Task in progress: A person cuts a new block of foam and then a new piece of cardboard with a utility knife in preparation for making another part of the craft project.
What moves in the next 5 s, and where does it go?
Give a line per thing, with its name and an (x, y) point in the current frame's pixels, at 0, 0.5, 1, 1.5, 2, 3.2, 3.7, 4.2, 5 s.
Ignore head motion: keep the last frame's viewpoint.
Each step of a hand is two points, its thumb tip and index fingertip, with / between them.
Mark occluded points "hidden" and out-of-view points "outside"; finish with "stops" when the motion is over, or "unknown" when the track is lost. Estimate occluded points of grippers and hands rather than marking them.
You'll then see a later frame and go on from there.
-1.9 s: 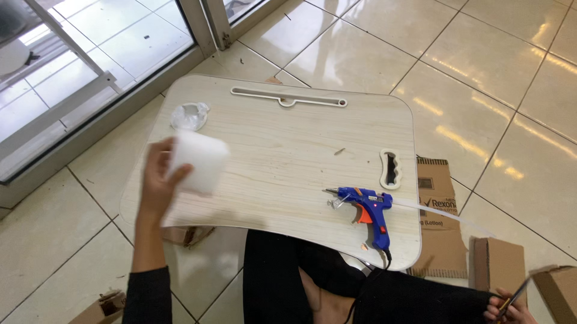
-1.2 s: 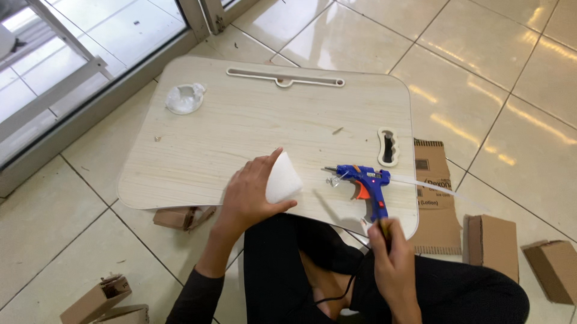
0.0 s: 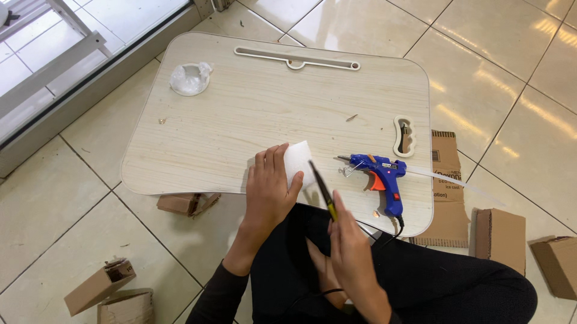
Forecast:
black and yellow utility knife: (325, 194) (310, 167) (306, 160) (305, 158) (305, 153) stops
right hand: (333, 229)/(336, 196) (327, 211)/(317, 172) (321, 203)/(311, 170) (323, 201)/(309, 167) (323, 194)/(310, 164) (325, 199)/(309, 168) (317, 194)/(308, 167) (318, 192)/(309, 166) (321, 189)/(308, 161)

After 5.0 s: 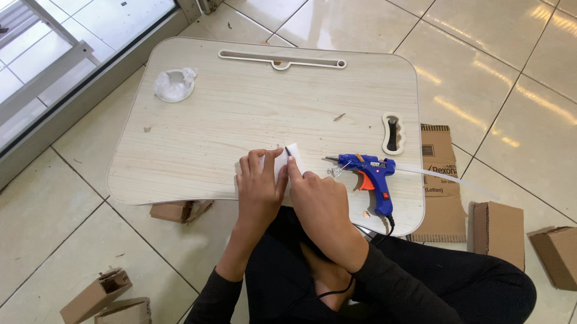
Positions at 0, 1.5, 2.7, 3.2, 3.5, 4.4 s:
black and yellow utility knife: (290, 156) (291, 161) (301, 178) (304, 179) (308, 184) (300, 170)
right hand: (308, 192)/(294, 164) (308, 200)/(296, 171) (319, 219)/(306, 190) (328, 220)/(310, 193) (330, 228)/(315, 195) (316, 204)/(304, 175)

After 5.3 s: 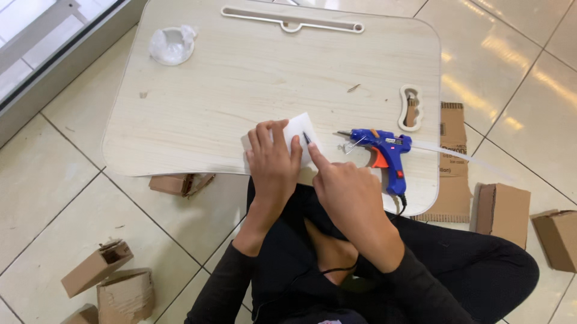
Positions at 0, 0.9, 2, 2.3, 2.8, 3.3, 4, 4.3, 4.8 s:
black and yellow utility knife: (308, 140) (313, 147) (315, 156) (317, 163) (315, 162) (317, 168) (317, 173) (320, 172) (321, 166)
left hand: (295, 138)/(288, 128) (294, 137)/(289, 128) (294, 137)/(289, 128) (294, 137)/(290, 128) (292, 135)/(290, 128) (292, 134)/(290, 126) (293, 135)/(287, 124) (312, 176)/(290, 132) (286, 148)/(280, 136)
right hand: (323, 179)/(312, 154) (330, 192)/(318, 163) (334, 202)/(321, 171) (320, 217)/(320, 179) (330, 214)/(318, 178) (332, 216)/(318, 184) (336, 217)/(322, 189) (337, 214)/(326, 185) (348, 211)/(333, 180)

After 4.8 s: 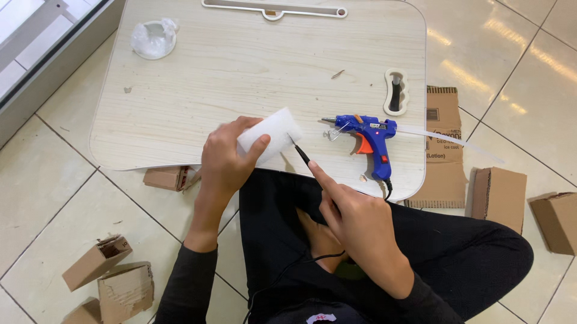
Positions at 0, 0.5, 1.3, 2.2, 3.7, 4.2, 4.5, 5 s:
large white foam block: (270, 135) (260, 122) (258, 122) (263, 120) (265, 174) (273, 187) (270, 183) (260, 140)
black and yellow utility knife: (303, 156) (288, 137) (285, 140) (285, 139) (326, 136) (309, 145) (309, 144) (312, 175)
left hand: (266, 139)/(262, 128) (273, 138)/(271, 108) (273, 138)/(268, 108) (275, 131)/(266, 106) (266, 168)/(258, 120) (280, 184)/(274, 132) (279, 175)/(282, 143) (255, 133)/(260, 113)
right hand: (332, 200)/(315, 169) (314, 183)/(297, 149) (308, 183)/(287, 153) (308, 180)/(288, 151) (320, 172)/(317, 162) (309, 176)/(301, 162) (302, 172)/(301, 160) (327, 206)/(323, 183)

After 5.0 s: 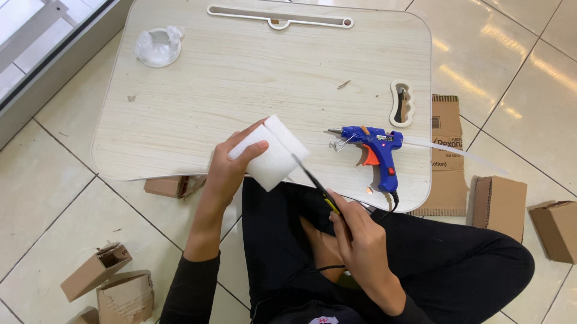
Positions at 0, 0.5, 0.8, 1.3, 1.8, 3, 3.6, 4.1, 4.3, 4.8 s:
large white foam block: (269, 154) (272, 152) (277, 149) (278, 150) (277, 149) (279, 156) (290, 193) (186, 104) stops
small white foam slice: hidden hidden hidden hidden hidden hidden (356, 168) (342, 170) (315, 176) (230, 161)
black and yellow utility knife: (321, 189) (315, 175) (317, 170) (309, 165) (310, 170) (363, 195) (379, 169) (356, 163) (329, 171) (276, 143)
left hand: (264, 147)/(268, 126) (271, 147)/(272, 130) (293, 166)/(280, 135) (294, 166)/(280, 135) (295, 166)/(290, 129) (287, 193)/(289, 132) (292, 232)/(295, 158) (268, 173)/(258, 121) (305, 186)/(294, 151) (226, 165)/(218, 155)
right hand: (335, 220)/(332, 197) (332, 203)/(326, 175) (334, 198)/(329, 172) (328, 192)/(320, 170) (327, 198)/(319, 175) (363, 222)/(357, 225) (363, 182)/(344, 168) (373, 181)/(317, 167) (327, 178)/(297, 170) (281, 149)/(270, 167)

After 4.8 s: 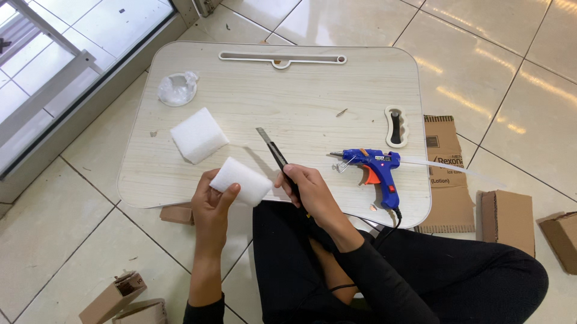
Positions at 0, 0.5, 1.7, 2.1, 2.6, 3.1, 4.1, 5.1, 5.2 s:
small white foam slice: (241, 183) (229, 185) (300, 175) (297, 167) (283, 158) (258, 161) (234, 138) (273, 172) (273, 170)
black and yellow utility knife: (282, 165) (264, 141) (246, 115) stops
flat Rexona cardboard sheet: (445, 175) (445, 175) (432, 172) (508, 147) outside (419, 110) (305, 196) (290, 201) (286, 192)
left hand: (237, 187)/(230, 178) (223, 193)/(215, 185) (296, 170)/(293, 153) (293, 161)/(292, 151) (276, 153)/(274, 139) (249, 157)/(262, 144) (238, 122)/(223, 119) (279, 153)/(280, 148) (277, 150)/(278, 147)
right hand: (286, 170)/(277, 187) (269, 158)/(263, 149) (439, 193)/(468, 199) (527, 174)/(541, 174) outside (529, 191)/(521, 165) (357, 242)/(358, 196) (329, 250)/(333, 216) (365, 241)/(370, 211)

